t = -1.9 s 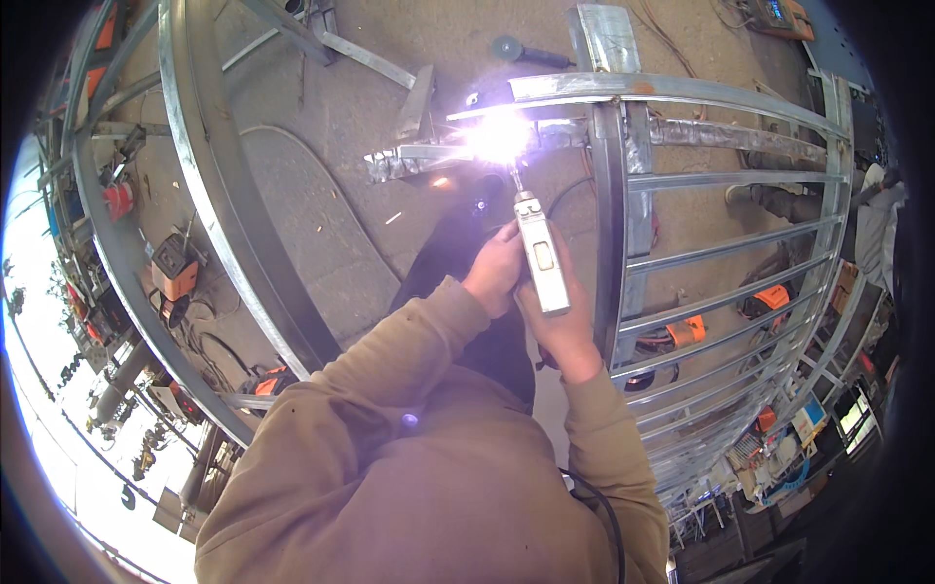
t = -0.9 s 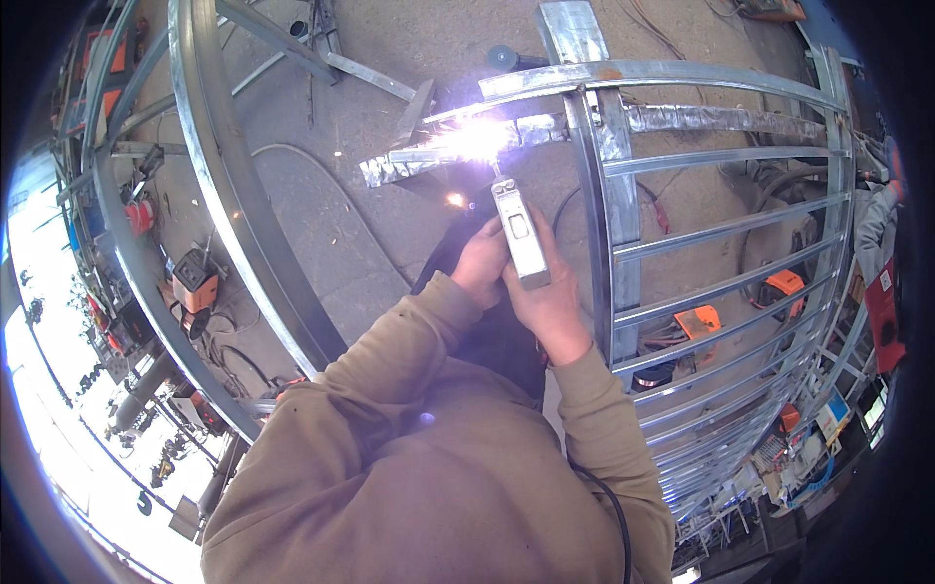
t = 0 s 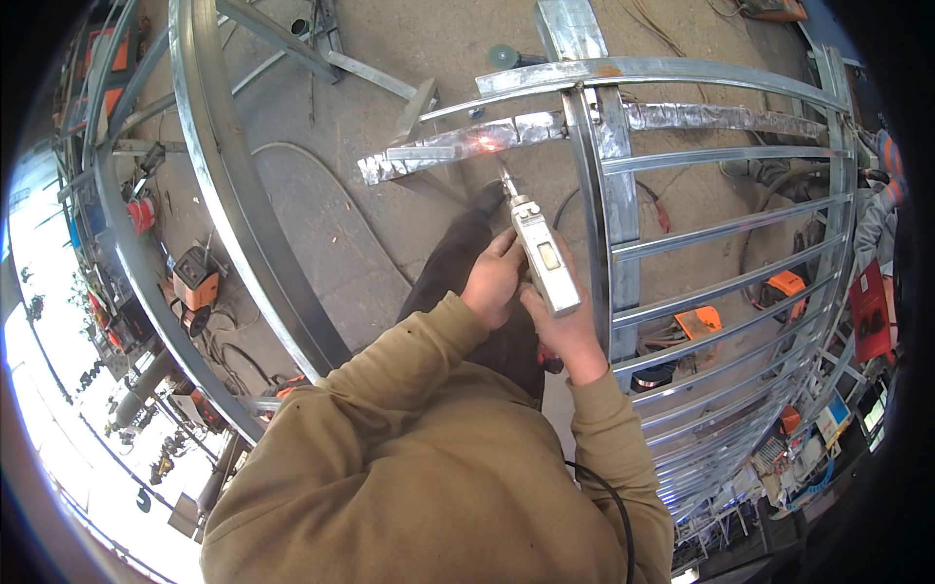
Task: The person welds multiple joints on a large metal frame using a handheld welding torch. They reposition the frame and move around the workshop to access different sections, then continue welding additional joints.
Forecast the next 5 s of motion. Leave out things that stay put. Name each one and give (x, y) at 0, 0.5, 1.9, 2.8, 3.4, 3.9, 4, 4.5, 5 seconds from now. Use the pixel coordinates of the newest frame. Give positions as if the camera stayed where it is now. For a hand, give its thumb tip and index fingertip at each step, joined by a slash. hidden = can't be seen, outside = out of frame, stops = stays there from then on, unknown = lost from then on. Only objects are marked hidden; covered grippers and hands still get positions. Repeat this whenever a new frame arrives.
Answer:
handheld welding torch with red-taped handle: (545, 258) (530, 250) (545, 290) (708, 524) (747, 570) (777, 494) (754, 450) (655, 353) (734, 363)
left hand: (524, 238)/(534, 230) (487, 205)/(522, 213) (497, 226)/(528, 223) (649, 553)/(693, 512) (742, 570)/(751, 544) (732, 538)/(755, 502) (695, 532)/(723, 494) (621, 445)/(642, 420) (627, 435)/(646, 409)
right hand: (528, 289)/(551, 231) (513, 277)/(529, 221) (517, 304)/(542, 248) (627, 525)/(697, 489) (649, 524)/(669, 533) (623, 440)/(649, 435) (596, 413)/(627, 402) (644, 484)/(712, 417) (737, 458)/(740, 356)

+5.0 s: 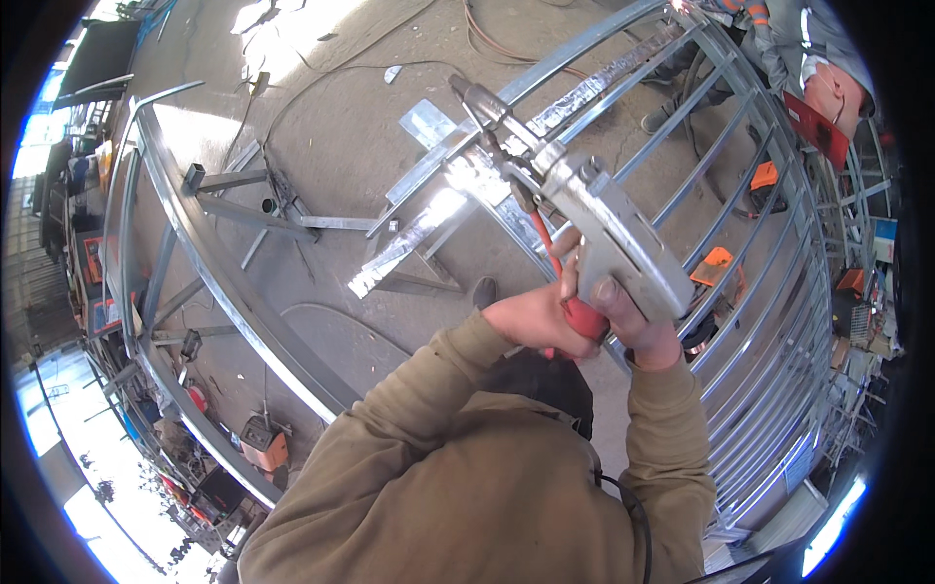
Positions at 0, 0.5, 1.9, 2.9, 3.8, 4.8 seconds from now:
handheld welding torch with red-taped handle: (606, 248) (649, 181) (556, 204) (545, 190) stops
left hand: (591, 358)/(601, 335) (543, 385)/(543, 362) (402, 462)/(391, 465) (412, 466)/(397, 472) (418, 457)/(405, 462) (425, 453)/(413, 461)
right hand: (600, 291)/(576, 237) (656, 143)/(622, 146) (570, 140)/(540, 156) (546, 143)/(523, 162) (544, 143)/(527, 158) (549, 145)/(532, 157)

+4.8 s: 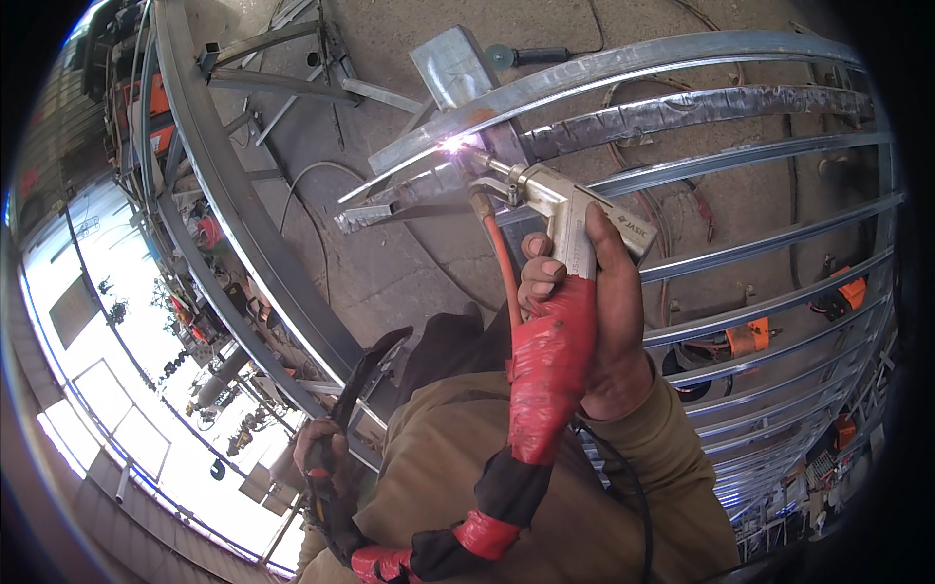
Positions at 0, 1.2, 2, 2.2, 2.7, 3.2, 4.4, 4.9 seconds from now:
handheld welding torch with red-taped handle: (573, 251) (589, 274) (738, 392) (742, 433) (663, 505) (588, 452) (403, 287) (393, 286)
left hand: (339, 431)/(331, 430) (346, 436)/(337, 433) (373, 371)/(369, 368) (383, 364)/(379, 362) (387, 362)/(385, 357) (435, 361)/(433, 348) (504, 367)/(506, 352) (501, 366)/(502, 352)
right hand: (600, 206)/(547, 240) (621, 235)/(568, 250) (765, 422)/(753, 382) (753, 482)/(746, 466) (643, 568)/(640, 558) (425, 549)/(414, 493) (406, 299)/(391, 257) (394, 307)/(383, 259)

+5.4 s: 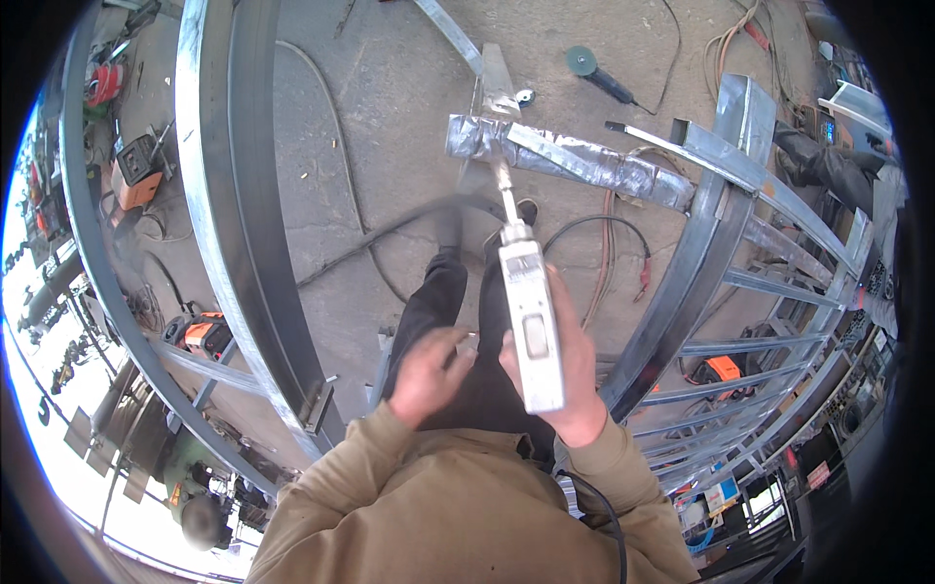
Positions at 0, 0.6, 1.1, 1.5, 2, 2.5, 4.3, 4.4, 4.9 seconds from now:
handheld welding torch with red-taped handle: (532, 324) (567, 335) (565, 334) (588, 321) (666, 415) hidden hidden hidden hidden
left hand: (468, 355)/(465, 332) (384, 295)/(367, 272) (354, 300)/(341, 277) (243, 252)/(187, 233) (260, 239)/(199, 224) (408, 374)/(401, 317) outside outside (630, 563)/(611, 543)
right hand: (515, 337)/(555, 265) (530, 347)/(580, 278) (532, 347)/(583, 276) (547, 338)/(592, 275) (606, 424)/(627, 379) unknown

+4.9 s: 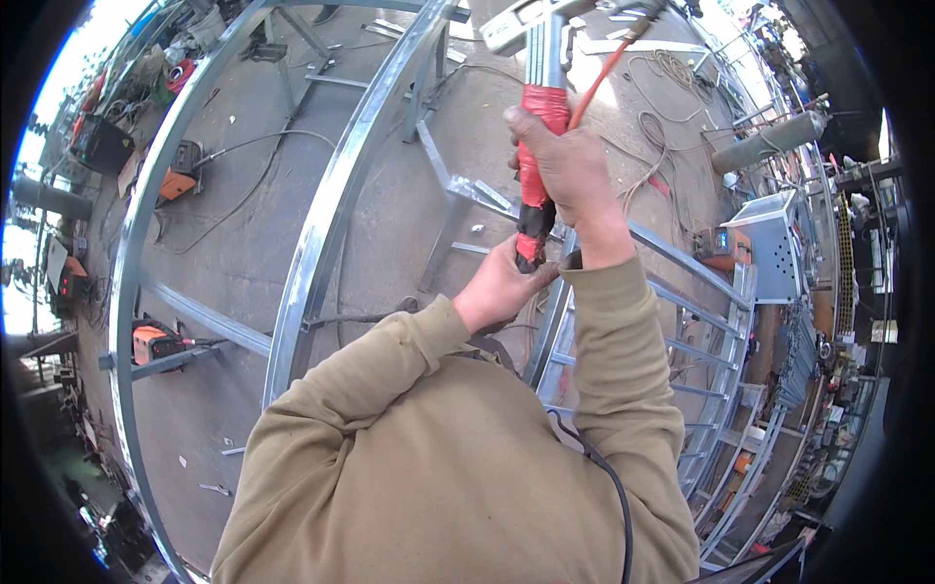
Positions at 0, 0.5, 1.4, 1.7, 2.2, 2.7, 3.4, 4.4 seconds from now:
handheld welding torch with red-taped handle: (545, 95) (540, 94) (505, 154) (496, 239) (513, 238) (503, 253) (510, 261) (507, 261)
left hand: (559, 270)/(540, 258) (537, 285)/(520, 288) (508, 208)/(518, 169) (517, 261)/(517, 242) (503, 287)/(481, 231) (360, 166)/(326, 150) (355, 168)/(326, 152) unknown
right hand: (511, 118)/(525, 122) (511, 111)/(516, 129) (486, 229)/(481, 204) (461, 294)/(458, 265) (481, 272)/(497, 255) (484, 265)/(502, 242) (493, 269)/(509, 249) (494, 268)/(505, 254)

